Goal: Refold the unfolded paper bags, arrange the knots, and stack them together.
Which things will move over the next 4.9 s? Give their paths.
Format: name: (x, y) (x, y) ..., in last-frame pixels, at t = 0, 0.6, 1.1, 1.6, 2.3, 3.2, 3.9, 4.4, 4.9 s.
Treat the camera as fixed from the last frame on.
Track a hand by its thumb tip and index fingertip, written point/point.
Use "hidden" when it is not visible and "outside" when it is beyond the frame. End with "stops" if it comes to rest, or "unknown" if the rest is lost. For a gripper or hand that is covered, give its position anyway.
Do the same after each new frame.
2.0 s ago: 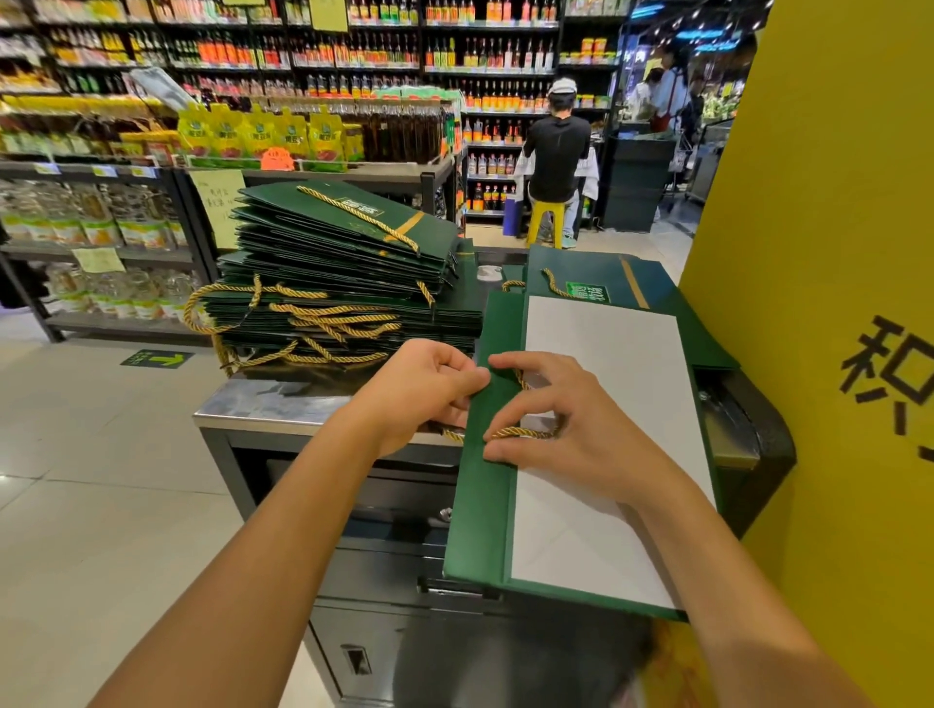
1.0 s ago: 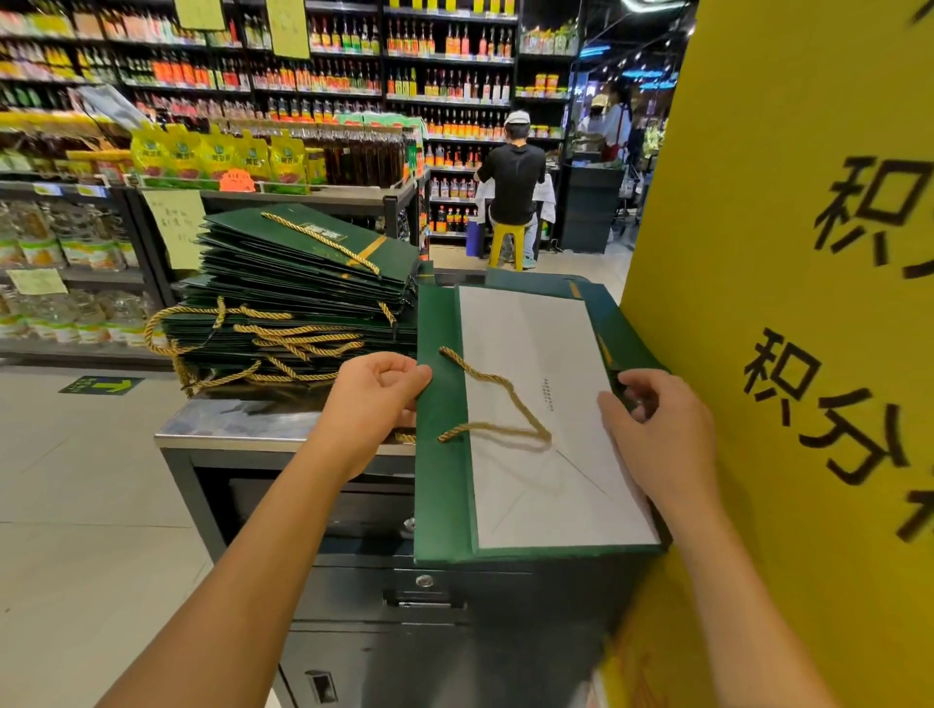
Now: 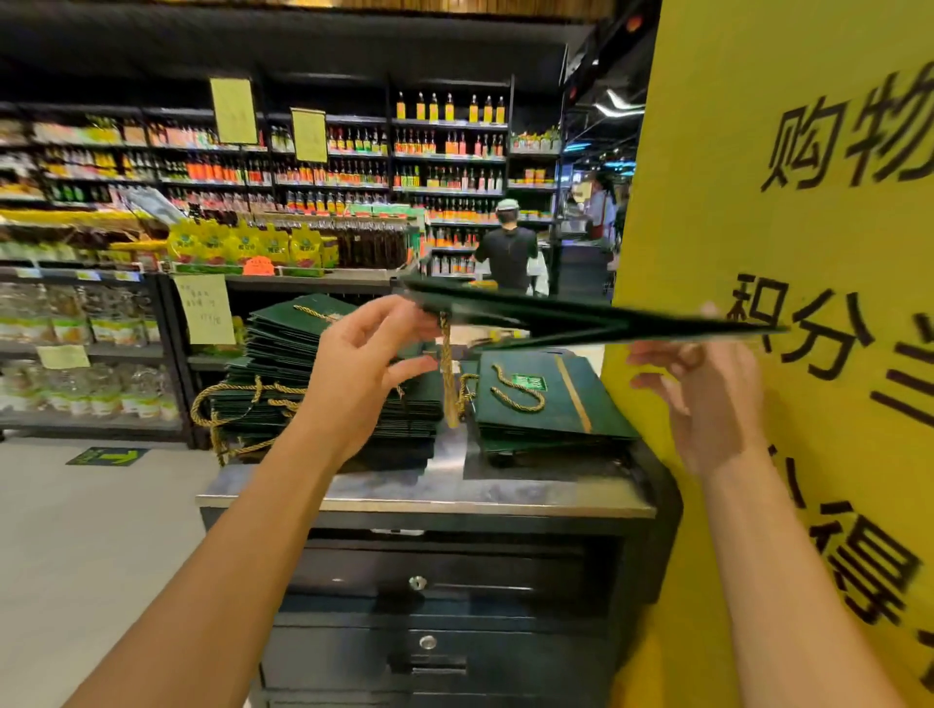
green paper bag with gold rope handles: (562, 318) (526, 453) (515, 471) (513, 476) (511, 487) (512, 473) (519, 442) (536, 357) (532, 374)
left hand: (417, 304)/(436, 313) (443, 432)/(450, 429) (449, 453)/(444, 457) (449, 451)/(449, 456) (445, 453)/(445, 459) (435, 448)/(441, 452) (428, 428)/(434, 424) (478, 357)/(480, 341) (503, 355)/(496, 338)
right hand: (693, 311)/(662, 331) (586, 447)/(605, 417) (464, 434)/(476, 409) (516, 415)/(513, 417) (463, 484)/(459, 482) (521, 435)/(519, 421) (571, 452)/(582, 425) (585, 365)/(595, 349) (559, 367)/(573, 357)

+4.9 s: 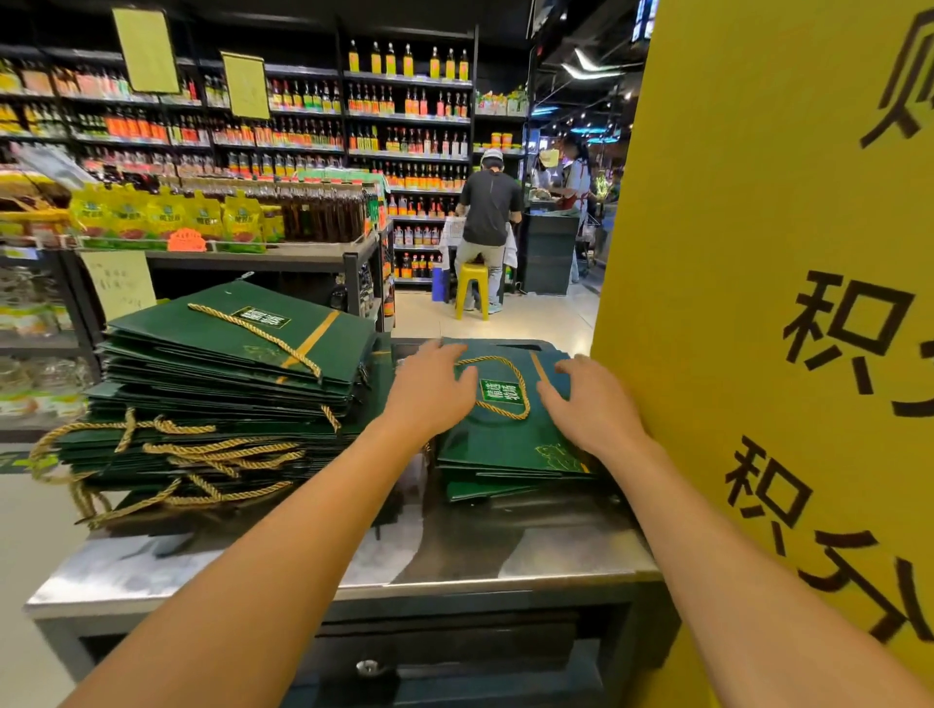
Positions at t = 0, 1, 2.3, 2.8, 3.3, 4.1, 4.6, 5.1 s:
green paper bag with gold rope handles: (511, 400) (512, 403) (567, 425) stops
green paper bag with gold rope handles: (251, 330) (251, 330) (261, 320) (328, 279) (426, 408) (436, 414) (426, 399) (485, 452)
left hand: (472, 365)/(463, 341) (493, 399)/(481, 409) (123, 324)/(112, 319) (165, 381)/(161, 362) (345, 483)/(348, 442) (384, 522)/(364, 472) (355, 512)/(333, 468) (315, 555)/(282, 448)
right hand: (541, 377)/(557, 362) (511, 400)/(532, 397) (335, 364)/(362, 354) (437, 366)/(444, 344) (558, 500)/(556, 471) (435, 625)/(472, 562) (556, 525)/(527, 527) (639, 485)/(609, 490)

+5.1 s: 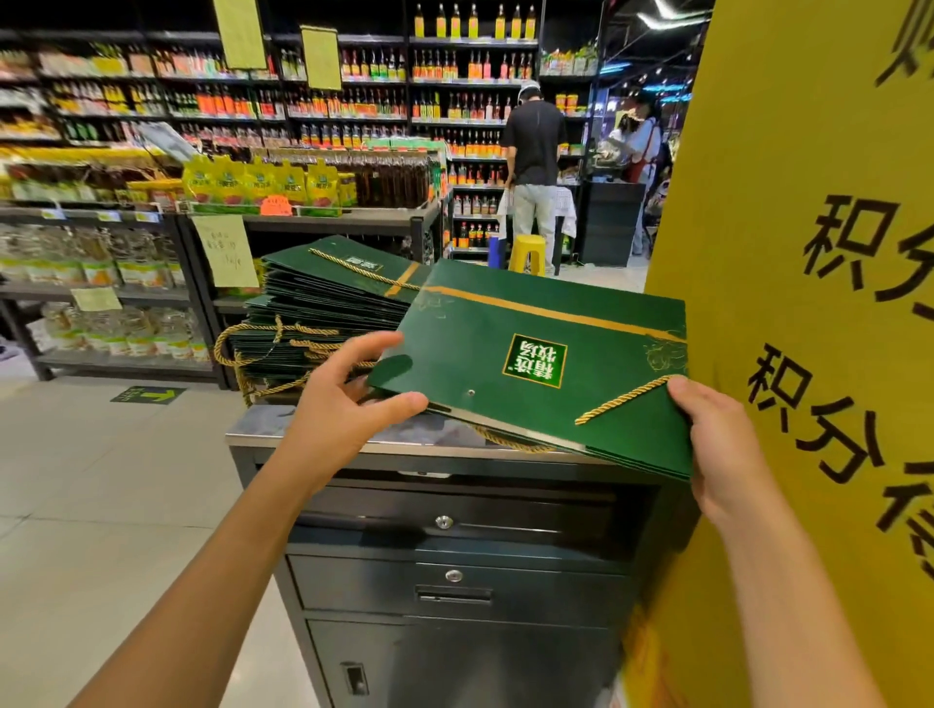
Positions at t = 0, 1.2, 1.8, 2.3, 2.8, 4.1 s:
green paper bag with gold rope handles: (543, 353) (563, 392) stops
left hand: (423, 400)/(398, 330) (481, 456)/(466, 407) (488, 462)/(473, 416) (491, 460)/(478, 418) (491, 446)/(479, 419) (519, 460)/(504, 448)
right hand: (669, 380)/(643, 382) (583, 380)/(580, 370) (571, 405)/(579, 377) (552, 407)/(540, 402) (515, 416)/(509, 424) (522, 453)/(509, 433)

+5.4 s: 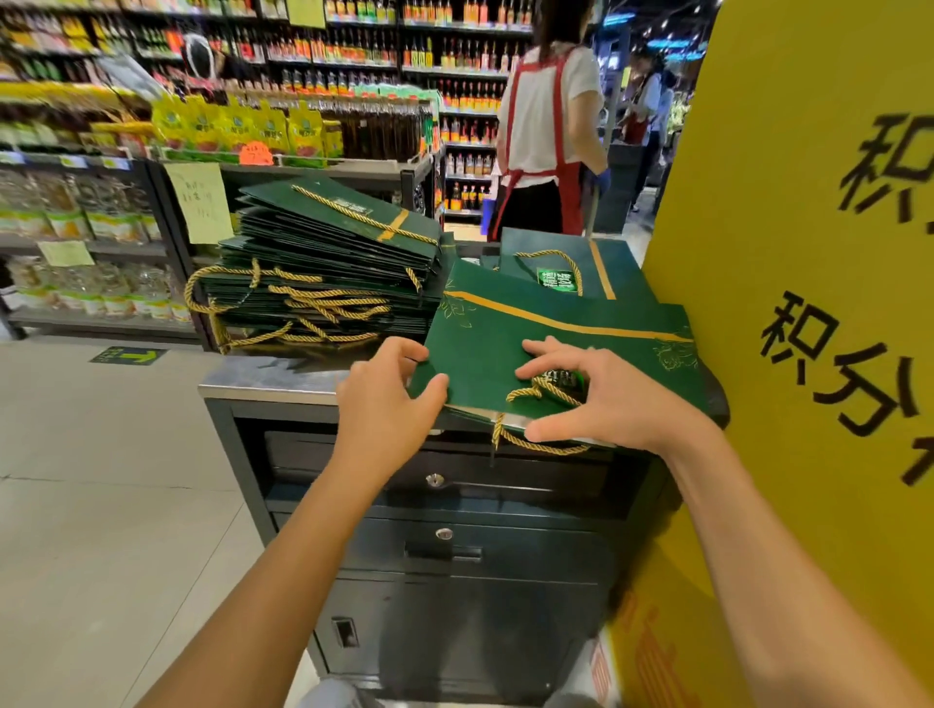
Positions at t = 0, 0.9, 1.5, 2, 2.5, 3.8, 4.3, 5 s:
green paper bag with gold rope handles: (562, 358) (673, 188) (510, 270) (490, 329) (486, 325) (484, 335) (478, 332) (477, 337)
left hand: (444, 374)/(428, 355) (479, 337)/(485, 344) (386, 302)/(352, 251) (381, 337)/(364, 292) (553, 407)/(527, 354) (498, 319)/(493, 324) (455, 400)/(465, 393) (404, 343)/(392, 306)
right hand: (525, 433)/(511, 375) (679, 226)/(677, 215) (579, 376)/(564, 374) (569, 359)/(569, 309) (567, 358)/(569, 310) (568, 356)/(563, 315) stops

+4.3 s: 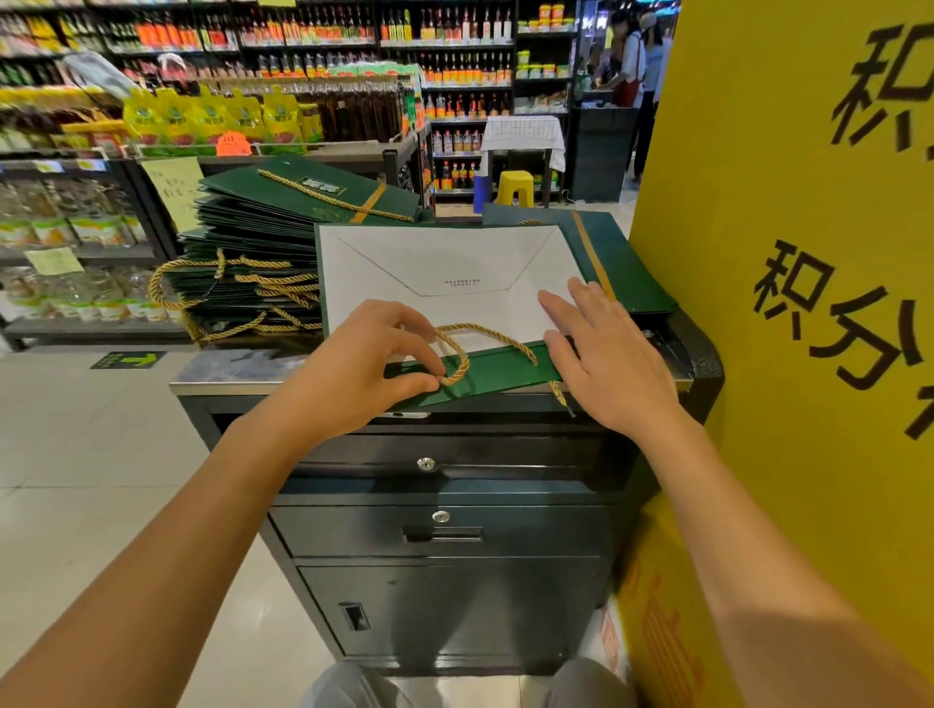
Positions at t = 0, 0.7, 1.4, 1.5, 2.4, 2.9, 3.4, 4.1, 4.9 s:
green paper bag with gold rope handles: (455, 309) (454, 315) (471, 281) (473, 265) (503, 203) (480, 293) (474, 309) (464, 310) (468, 316)
left hand: (435, 382)/(445, 374) (375, 327)/(361, 288) (365, 289)/(364, 270) (364, 260)/(373, 255) (368, 275)/(373, 236) (343, 280)/(359, 264) (362, 311)/(345, 283) (529, 354)/(533, 358) (450, 391)/(441, 383)
right hand: (552, 329)/(546, 286) (553, 330)/(547, 287) (476, 402)/(500, 282) (488, 369)/(495, 260) (561, 279)/(528, 288) (561, 303)/(558, 273) (554, 319)/(547, 284) stops

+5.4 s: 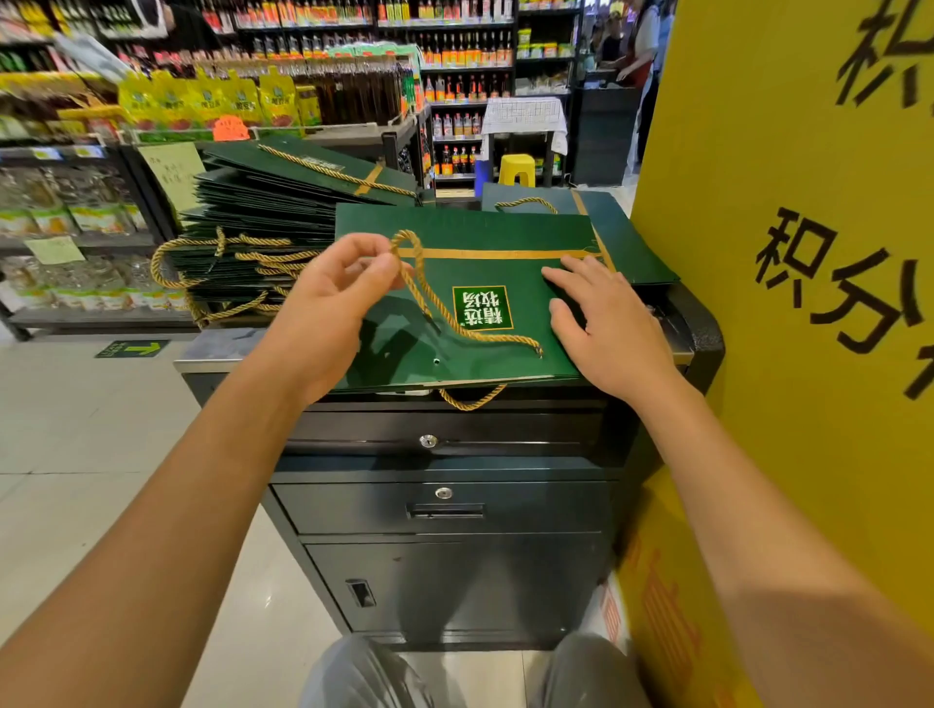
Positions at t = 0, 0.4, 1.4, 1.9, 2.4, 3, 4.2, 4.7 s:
left hand: (393, 266)/(402, 269) (406, 287)/(412, 286) (427, 306)/(430, 303) (428, 393)/(419, 354) (420, 361)/(423, 349) (435, 375)/(427, 350) (429, 374)/(428, 374) (424, 392)/(413, 390)
right hand: (554, 299)/(545, 266) (554, 298)/(545, 266) (422, 349)/(435, 365) (431, 352)/(443, 344) (432, 342)/(431, 346) (438, 368)/(431, 353) (433, 339)/(423, 341) (435, 341)/(434, 347)

